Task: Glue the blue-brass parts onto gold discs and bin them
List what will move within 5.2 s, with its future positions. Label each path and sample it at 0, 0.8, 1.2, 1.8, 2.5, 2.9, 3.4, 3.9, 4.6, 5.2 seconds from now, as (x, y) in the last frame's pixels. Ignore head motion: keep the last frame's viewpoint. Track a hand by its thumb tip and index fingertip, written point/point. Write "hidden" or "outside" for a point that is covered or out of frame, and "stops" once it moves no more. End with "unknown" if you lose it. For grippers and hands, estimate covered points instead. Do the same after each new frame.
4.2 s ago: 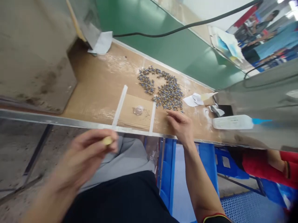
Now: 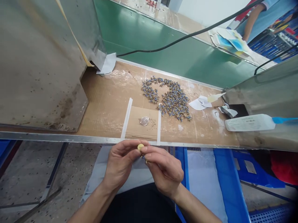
gold disc: (141, 147) (130, 138) (131, 138) (132, 138) (132, 138) (132, 139) (132, 139) (132, 139) (131, 138) (142, 143)
small blue-brass part: (143, 157) (151, 120) (147, 121) (145, 121) (145, 121) (146, 121) (147, 121) (148, 121) (155, 122) (146, 143)
left hand: (142, 150)/(140, 143) (130, 138)/(130, 134) (132, 138)/(132, 135) (132, 139)/(132, 135) (132, 138)/(133, 135) (132, 138)/(133, 135) (132, 139)/(133, 136) (133, 139)/(133, 135) (132, 138)/(132, 134) (144, 145)/(143, 139)
right hand: (147, 159)/(144, 158) (155, 120)/(151, 119) (153, 120)/(145, 121) (152, 119)/(144, 120) (152, 120)/(143, 120) (152, 120)/(144, 121) (153, 119)/(146, 119) (154, 120)/(147, 119) (161, 121)/(155, 119) (153, 142)/(146, 142)

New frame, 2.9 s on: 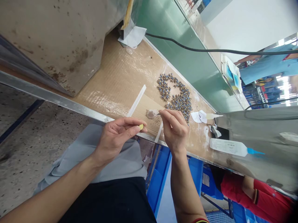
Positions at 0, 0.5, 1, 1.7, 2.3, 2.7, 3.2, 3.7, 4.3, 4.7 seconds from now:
gold disc: (141, 127) (141, 127) (141, 127) (142, 126) (157, 135) (159, 137) (159, 138) (159, 138) (161, 136) (162, 137)
small blue-brass part: (158, 114) (160, 114) (160, 114) (168, 118) (164, 136) (165, 137) (165, 138) (165, 139) (166, 139) (163, 139)
left hand: (142, 127)/(143, 124) (142, 127)/(143, 124) (142, 128)/(143, 124) (143, 126)/(143, 121) (160, 137)/(158, 131) (161, 138)/(159, 131) (162, 139)/(159, 132) (163, 140)/(160, 133) (162, 139)/(162, 133) (164, 139)/(167, 136)
right hand: (164, 115)/(157, 113) (167, 115)/(160, 112) (166, 115)/(160, 112) (173, 119)/(170, 116) (167, 137)/(169, 135) (169, 137)/(170, 136) (168, 139)/(169, 137) (171, 140)/(170, 139) (170, 144)/(173, 139) (163, 146)/(170, 143)

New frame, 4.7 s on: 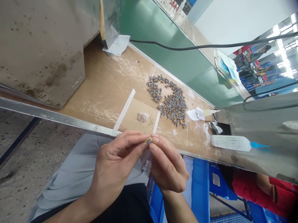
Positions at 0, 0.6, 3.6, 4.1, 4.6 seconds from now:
left hand: (150, 143)/(153, 139) (142, 144)/(147, 136) unknown
right hand: (151, 150)/(153, 147) (147, 156)/(148, 153) (189, 153)/(187, 155) (191, 153)/(189, 154) (215, 158)/(206, 159)

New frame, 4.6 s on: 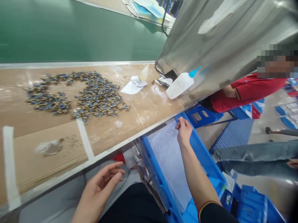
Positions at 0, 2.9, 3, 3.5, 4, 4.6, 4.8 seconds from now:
small blue-brass part: hidden (65, 145) (47, 153) (20, 161) stops
right hand: (176, 113)/(172, 118) (67, 143)/(64, 142) (54, 148)/(43, 150) (35, 153)/(8, 164) (35, 152)/(15, 162) (38, 152)/(10, 166) (35, 153)/(15, 164)

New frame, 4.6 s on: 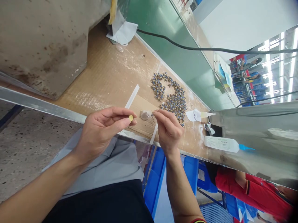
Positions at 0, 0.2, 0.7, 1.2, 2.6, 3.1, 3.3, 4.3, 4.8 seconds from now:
gold disc: (131, 118) (131, 118) (131, 118) (131, 118) (151, 138) (157, 142) (158, 143) (158, 145) (158, 145)
small blue-brass part: (152, 115) (153, 115) (156, 115) (155, 115) (165, 140) (166, 143) (165, 145) stops
left hand: (132, 118)/(133, 114) (132, 119)/(134, 114) (133, 119)/(134, 114) (133, 118)/(134, 114) (152, 138)/(152, 132) (158, 145)/(155, 138) (161, 145)/(158, 136) (162, 147)/(157, 139) (162, 148)/(157, 139)
right hand: (159, 116)/(151, 114) (160, 116)/(153, 114) (162, 116)/(157, 113) (162, 116)/(157, 114) (171, 138)/(171, 138) (169, 144)/(175, 145) (169, 143)/(175, 145) (168, 144)/(172, 146) (171, 146)/(172, 149)

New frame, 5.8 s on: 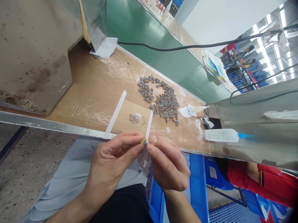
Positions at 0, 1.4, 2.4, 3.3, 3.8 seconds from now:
gold disc: (143, 142) (143, 141) (149, 145) (154, 144) (156, 143)
small blue-brass part: (146, 144) (144, 145) (150, 152) (150, 143) (153, 141)
left hand: (145, 146)/(144, 140) (141, 144)/(139, 133) (144, 147)/(146, 134) (152, 143)/(148, 136) (154, 143)/(149, 138)
right hand: (150, 150)/(150, 148) (145, 156)/(144, 153) (150, 146)/(153, 143) (158, 145)/(162, 138) (160, 144)/(161, 138)

